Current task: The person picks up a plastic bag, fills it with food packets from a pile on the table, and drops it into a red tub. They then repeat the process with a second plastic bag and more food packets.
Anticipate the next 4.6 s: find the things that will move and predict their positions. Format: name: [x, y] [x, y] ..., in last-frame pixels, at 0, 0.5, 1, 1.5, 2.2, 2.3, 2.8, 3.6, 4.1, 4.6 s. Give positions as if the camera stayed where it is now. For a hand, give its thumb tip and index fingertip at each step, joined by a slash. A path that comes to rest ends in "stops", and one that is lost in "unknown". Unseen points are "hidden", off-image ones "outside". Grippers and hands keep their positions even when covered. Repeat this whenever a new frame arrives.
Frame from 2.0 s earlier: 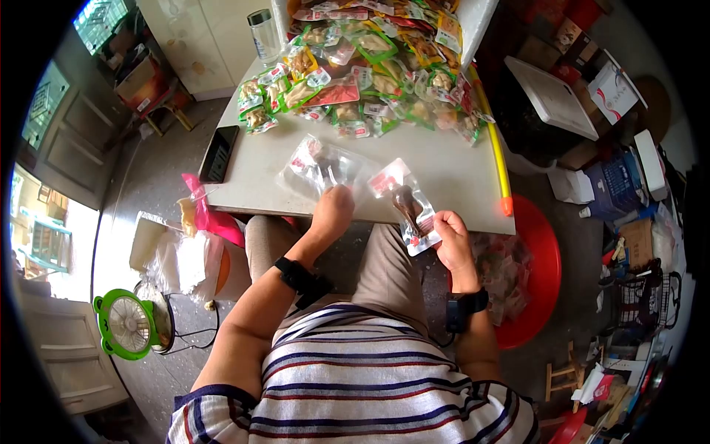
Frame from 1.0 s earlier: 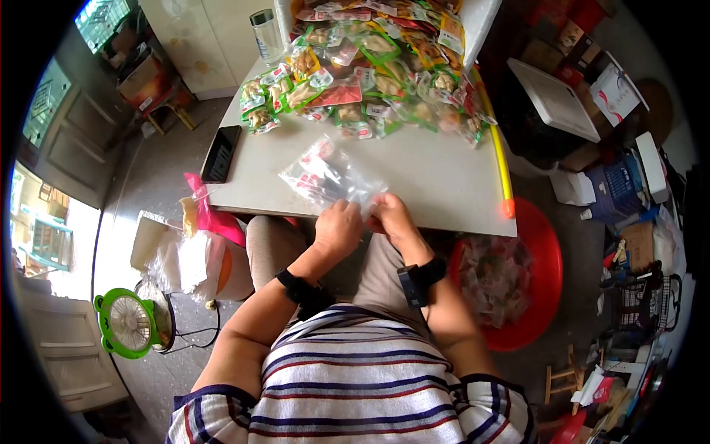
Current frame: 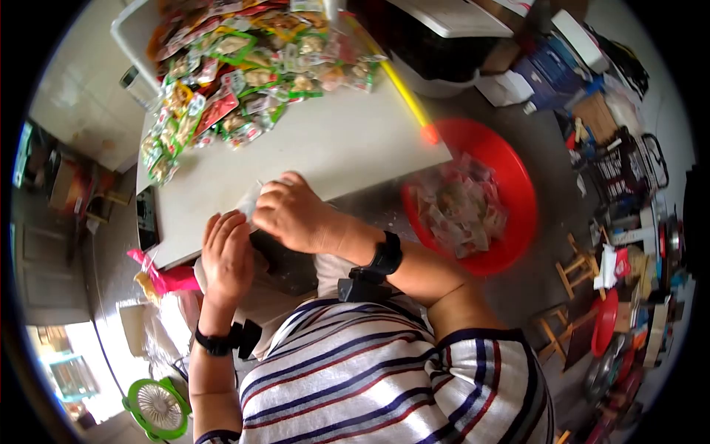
clear plastic zip bag: [251, 203] [383, 212] [472, 211] [500, 221] hidden hidden hidden hidden hidden hidden
clear packet of dark meat: [292, 206] [382, 217] [471, 213] [499, 222] hidden hidden hidden hidden hidden hidden
clear plastic zip bag: hidden hidden hidden hidden hidden hidden hidden [140, 326] [177, 259] [220, 206]
left hand: [244, 238]/[247, 227] [302, 352]/[316, 330] outside outside outside [263, 376]/[266, 360] [170, 306]/[168, 310] [136, 344]/[140, 342] [137, 271]/[146, 256] [191, 232]/[190, 223]
right hand: [266, 228]/[268, 222] [418, 202]/[416, 201] [487, 209]/[486, 209] [514, 222]/[513, 224] [395, 221]/[395, 220] [373, 221]/[372, 217] [329, 235]/[327, 230] [320, 233]/[317, 229] [242, 232]/[245, 227] [250, 185]/[254, 183]

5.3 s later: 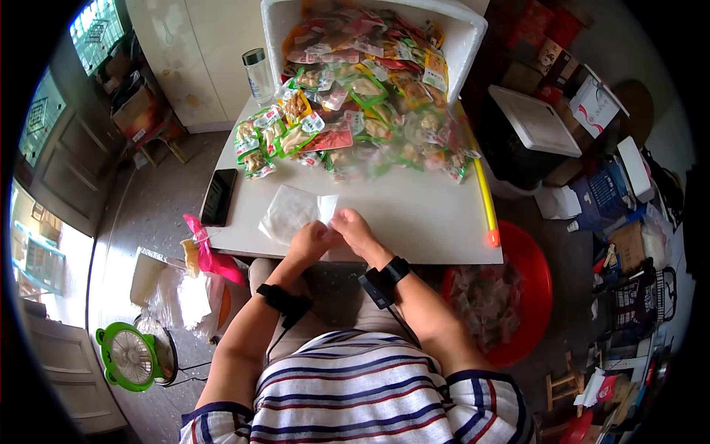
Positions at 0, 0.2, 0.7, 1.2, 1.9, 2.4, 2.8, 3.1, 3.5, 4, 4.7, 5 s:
clear plastic zip bag: [297, 215] [296, 216] [298, 216] [304, 216] [304, 216] [302, 215] [303, 215] [307, 215] [310, 217] [309, 215] [327, 224] [327, 224]
red food packet: hidden hidden hidden [450, 151] [460, 139] [403, 218] [369, 232] [360, 226] [345, 226] [326, 211] [331, 208] [331, 208]
left hand: [333, 236]/[323, 236] [328, 233]/[322, 234] [312, 223]/[313, 226] [330, 235]/[328, 234] [329, 236]/[328, 234] [334, 237]/[331, 235] [335, 236]/[330, 235] [340, 236]/[340, 229] [341, 239]/[341, 231] [341, 238]/[340, 231] [337, 148]/[337, 131] [339, 142]/[338, 135]
right hand: [331, 220]/[330, 215] [331, 219]/[331, 216] [339, 216]/[340, 211] [442, 169]/[444, 169] [464, 154]/[466, 148] [431, 212]/[425, 207] [392, 222]/[387, 221] [376, 216]/[368, 211] [369, 224]/[368, 228] [353, 215]/[352, 214] [372, 224]/[372, 219] [372, 225]/[373, 220]

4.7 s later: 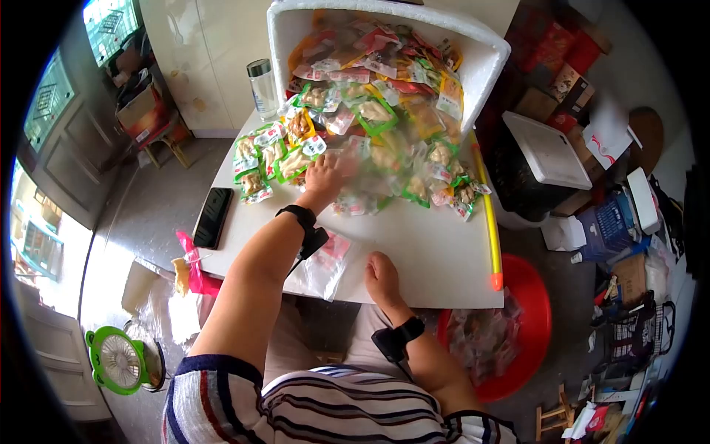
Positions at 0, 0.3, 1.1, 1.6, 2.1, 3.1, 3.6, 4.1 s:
clear plastic zip bag: [322, 262] [322, 262] [305, 250] [302, 253] [298, 257] [304, 264] [305, 259] [304, 268]
red food packet: [330, 251] [330, 251] [330, 251] [312, 253] [306, 256] [314, 259] [318, 252] [311, 251]
red food packet: [342, 166] [342, 162] [386, 265] [374, 286] [350, 291] [301, 273] [296, 270] [298, 282]
left hand: [339, 177]/[340, 158] [342, 172]/[341, 163] [337, 289]/[334, 276] [320, 279]/[320, 281] [332, 285]/[329, 285] [334, 303]/[336, 295] [338, 301]/[333, 276] [313, 220]/[309, 196]
right hand: [370, 265]/[370, 259] [369, 265]/[371, 260] [404, 278]/[405, 268] [394, 296]/[391, 288] [370, 288]/[365, 278] [340, 283]/[333, 282] [370, 272]/[372, 264] [382, 276]/[382, 270]

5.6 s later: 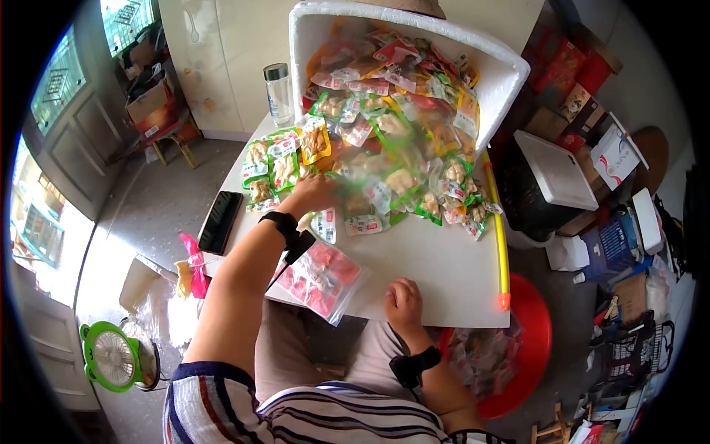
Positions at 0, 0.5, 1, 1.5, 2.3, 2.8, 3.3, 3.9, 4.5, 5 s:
clear plastic zip bag: [321, 277] [321, 277] [321, 277] [321, 277] [321, 277] [321, 277] [321, 277] [321, 277] [304, 285] [303, 287]
red food packet: [332, 262] [332, 262] [332, 262] [332, 262] [332, 262] [332, 262] [332, 262] [332, 262] [315, 265] [313, 267]
red food packet: [312, 289] [312, 289] [312, 289] [312, 289] [312, 289] [312, 289] [312, 289] [312, 289] [290, 298] [287, 301]
red food packet: hidden [286, 146] [286, 146] [286, 146] [283, 143] [286, 148] [326, 212] [350, 332] [386, 310] [372, 313]
orange food packet: [315, 142] [319, 155] [349, 177] [349, 183] stops
green food packet: [314, 223] hidden hidden hidden [287, 233] stops
left hand: [338, 203]/[336, 185] [330, 183]/[331, 165] [353, 205]/[357, 201] [320, 176]/[316, 163] [283, 167]/[285, 156] [287, 154]/[289, 151] [305, 215]/[307, 196] [348, 307]/[351, 297] [343, 308]/[340, 299] [340, 304]/[339, 297]
right hand: [391, 293]/[394, 287] [392, 292]/[395, 287] [392, 293]/[394, 286] [391, 292]/[393, 287] [393, 290]/[395, 286] [392, 291]/[394, 286] [394, 292]/[397, 285] [365, 329]/[370, 314] [411, 308]/[407, 300] [397, 301]/[395, 300]

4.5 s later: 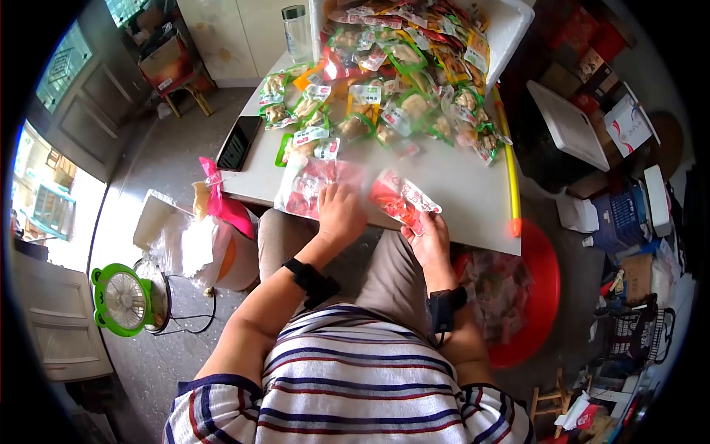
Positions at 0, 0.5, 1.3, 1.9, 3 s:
clear plastic zip bag: [321, 189] [320, 188] [328, 192] [322, 191] [372, 210]
red food packet: [402, 201] [387, 204] [351, 196] [325, 194] [400, 226]
left hand: [358, 210]/[355, 201] [356, 203]/[355, 196] [362, 216]/[365, 203] [363, 216]/[363, 207] [353, 182]/[368, 176]
right hand: [425, 211]/[421, 204] [412, 203]/[410, 203] [371, 192]/[370, 191] [361, 198]/[360, 189] [435, 213]/[439, 203]

